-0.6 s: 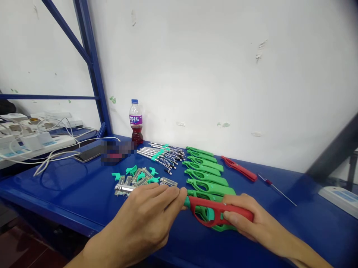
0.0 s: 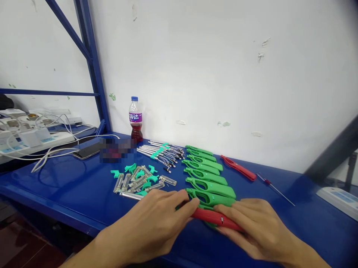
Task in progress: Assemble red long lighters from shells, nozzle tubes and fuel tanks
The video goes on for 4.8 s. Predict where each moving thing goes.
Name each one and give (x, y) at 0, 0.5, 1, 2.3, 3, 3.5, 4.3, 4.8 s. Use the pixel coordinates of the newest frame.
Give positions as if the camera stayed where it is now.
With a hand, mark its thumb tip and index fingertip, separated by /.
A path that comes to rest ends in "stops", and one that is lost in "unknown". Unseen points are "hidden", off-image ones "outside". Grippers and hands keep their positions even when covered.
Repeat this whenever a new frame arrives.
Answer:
assembled red long lighter: (206, 215) (203, 212) (195, 236) stops
thin screwdriver with clear handle: (272, 186) (272, 186) (272, 186) (272, 186) (272, 186) (272, 186) (272, 186) (264, 177)
left hand: (183, 212)/(197, 207) (178, 203)/(191, 201) (174, 235)/(180, 238) (160, 182)/(168, 188) (163, 185)/(164, 195) (162, 186)/(162, 194) (152, 188)/(168, 190) (161, 183)/(166, 190)
right hand: (221, 224)/(216, 212) (227, 222)/(228, 224) (241, 222)/(233, 227) (231, 212)/(235, 228) (232, 213)/(239, 230) (230, 213)/(238, 231) (261, 162)/(268, 166) (257, 175)/(259, 173)

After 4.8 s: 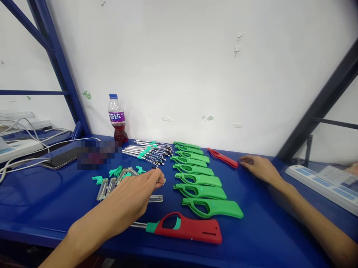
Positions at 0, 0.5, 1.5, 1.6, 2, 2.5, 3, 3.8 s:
thin screwdriver with clear handle: (244, 165) (246, 165) (243, 164) (244, 164) (246, 163) (244, 161) (243, 161) (244, 157)
left hand: (148, 184)/(154, 190) (160, 188)/(160, 194) (159, 192)/(160, 198) (160, 191)/(161, 197) (163, 188)/(164, 193) (161, 191)/(159, 202) (161, 192)/(161, 201) (160, 193)/(168, 197)
right hand: (239, 163)/(241, 160) (240, 160)/(242, 156) (237, 157)/(239, 154) (237, 157)/(239, 153) (239, 156)/(240, 151) (238, 155)/(239, 151) stops

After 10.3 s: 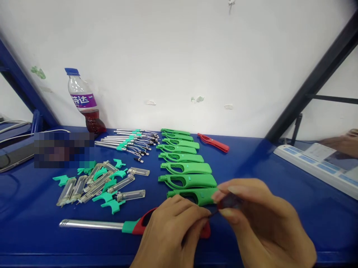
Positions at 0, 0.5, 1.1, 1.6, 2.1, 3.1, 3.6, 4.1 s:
assembled red long lighter: (144, 223) (168, 225) stops
left hand: (199, 215)/(215, 217) (149, 225)/(152, 208) (144, 229)/(151, 210) (144, 231)/(149, 212) stops
right hand: (221, 200)/(230, 191) (215, 198)/(229, 182) (226, 199)/(228, 184) (226, 197)/(229, 181) (216, 206)/(228, 193) (221, 202)/(223, 172) (220, 201)/(225, 178) (216, 203)/(231, 186)

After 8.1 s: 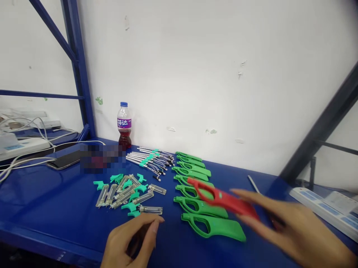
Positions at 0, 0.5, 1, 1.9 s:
red lighter cover half shell: (225, 198) (226, 188) (227, 182) (222, 182)
red lighter base half shell: (225, 205) (210, 228) (194, 252) (194, 252)

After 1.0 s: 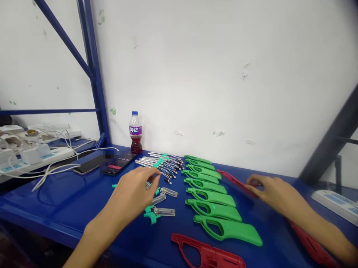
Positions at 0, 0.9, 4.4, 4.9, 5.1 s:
red lighter base half shell: (210, 255) (210, 255) outside stops
left hand: (157, 177)/(160, 177) (150, 176)/(151, 169) (146, 245)/(174, 238) (152, 251)/(171, 239) (151, 252)/(170, 245)
right hand: (245, 184)/(248, 187) (239, 191)/(229, 189) unknown

